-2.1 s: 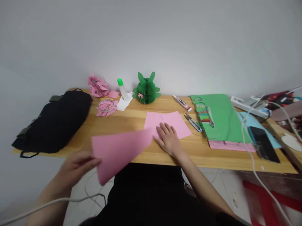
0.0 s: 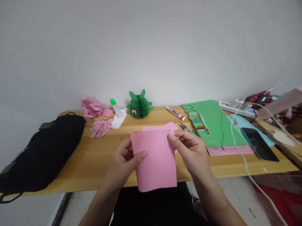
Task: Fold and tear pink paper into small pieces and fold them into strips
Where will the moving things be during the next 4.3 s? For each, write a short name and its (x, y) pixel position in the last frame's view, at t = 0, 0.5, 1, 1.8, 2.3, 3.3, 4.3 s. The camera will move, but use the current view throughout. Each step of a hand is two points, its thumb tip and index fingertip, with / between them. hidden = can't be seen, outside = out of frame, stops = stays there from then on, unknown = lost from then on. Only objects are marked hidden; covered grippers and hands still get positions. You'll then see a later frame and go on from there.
pink paper sheet: (155, 159) (156, 165) (156, 166) (155, 165) (156, 163) (164, 167) (159, 166)
left hand: (147, 151)/(144, 138) (148, 157)/(142, 143) (150, 158)/(143, 143) (149, 155)/(142, 142) (149, 158)/(142, 146) (153, 149)/(150, 144) (175, 197)/(179, 187)
right hand: (169, 137)/(168, 140) (176, 138)/(173, 140) (177, 139)/(175, 143) (177, 139)/(174, 143) (176, 141)/(174, 141) (180, 139)/(179, 142) (177, 184)/(176, 191)

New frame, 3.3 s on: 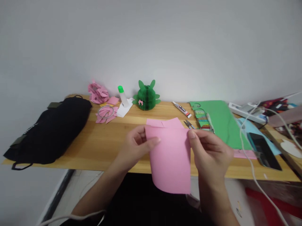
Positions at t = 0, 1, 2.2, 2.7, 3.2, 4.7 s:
pink paper sheet: (170, 158) (160, 158) (161, 160) (161, 159) (159, 158) (161, 139)
left hand: (161, 140)/(157, 135) (173, 188)/(177, 179) (151, 165)/(158, 145) (150, 165)/(158, 146) (150, 166)/(157, 145) (146, 138)/(147, 144)
right hand: (189, 134)/(187, 137) (176, 177)/(174, 183) (175, 178)/(176, 183) (178, 174)/(181, 174) (161, 156)/(159, 145) (179, 148)/(178, 145)

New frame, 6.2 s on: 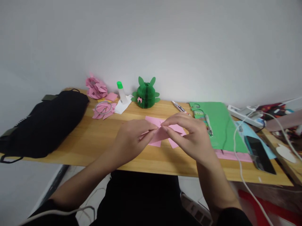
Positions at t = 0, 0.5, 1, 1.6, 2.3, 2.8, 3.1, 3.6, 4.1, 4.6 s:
pink paper sheet: (159, 133) (159, 135) (159, 129) (173, 126) (153, 140) (150, 136) (149, 129) (157, 136) (152, 132) (153, 132)
left hand: (154, 130)/(157, 133) (155, 128)/(159, 131) (147, 127)/(151, 129) (130, 127)/(133, 129) (154, 123)/(152, 127) (152, 126)/(149, 126) (146, 121)/(143, 118) (154, 128)/(155, 127) (152, 127)/(155, 119) (142, 116)/(143, 115)
right hand: (164, 127)/(162, 129) (163, 126)/(163, 129) (170, 121)/(170, 124) (189, 114)/(188, 118) (159, 119)/(161, 122) (162, 115)/(161, 122) (161, 120)/(159, 123) (161, 123)/(158, 125) (156, 123)/(158, 125) (167, 120)/(164, 122)

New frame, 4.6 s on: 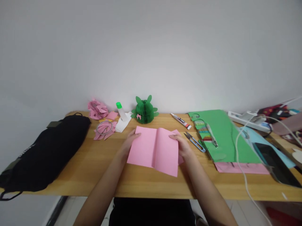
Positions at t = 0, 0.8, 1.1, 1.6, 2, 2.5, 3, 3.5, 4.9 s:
pink paper sheet: (155, 149) (156, 149) (156, 149) (156, 148) (156, 148) (157, 148) (157, 148) (158, 149) (169, 144)
left hand: (142, 134)/(143, 132) (152, 140)/(153, 137) (153, 140)/(154, 134) (153, 140)/(154, 133) (153, 140)/(154, 133) (153, 142)/(153, 135) (151, 142)/(155, 138) (153, 143)/(156, 138) (151, 135)/(151, 132)
right hand: (167, 136)/(165, 138) (168, 133)/(169, 131) (169, 133)/(171, 131) (169, 136)/(171, 133) (169, 138)/(171, 135) unknown

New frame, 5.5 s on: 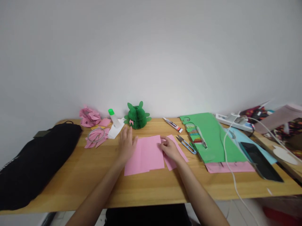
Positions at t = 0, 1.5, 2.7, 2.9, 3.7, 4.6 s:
pink paper sheet: (152, 153) (152, 153) (149, 145) stops
left hand: (136, 136)/(132, 127) (139, 142)/(137, 135) (139, 141)/(138, 145) stops

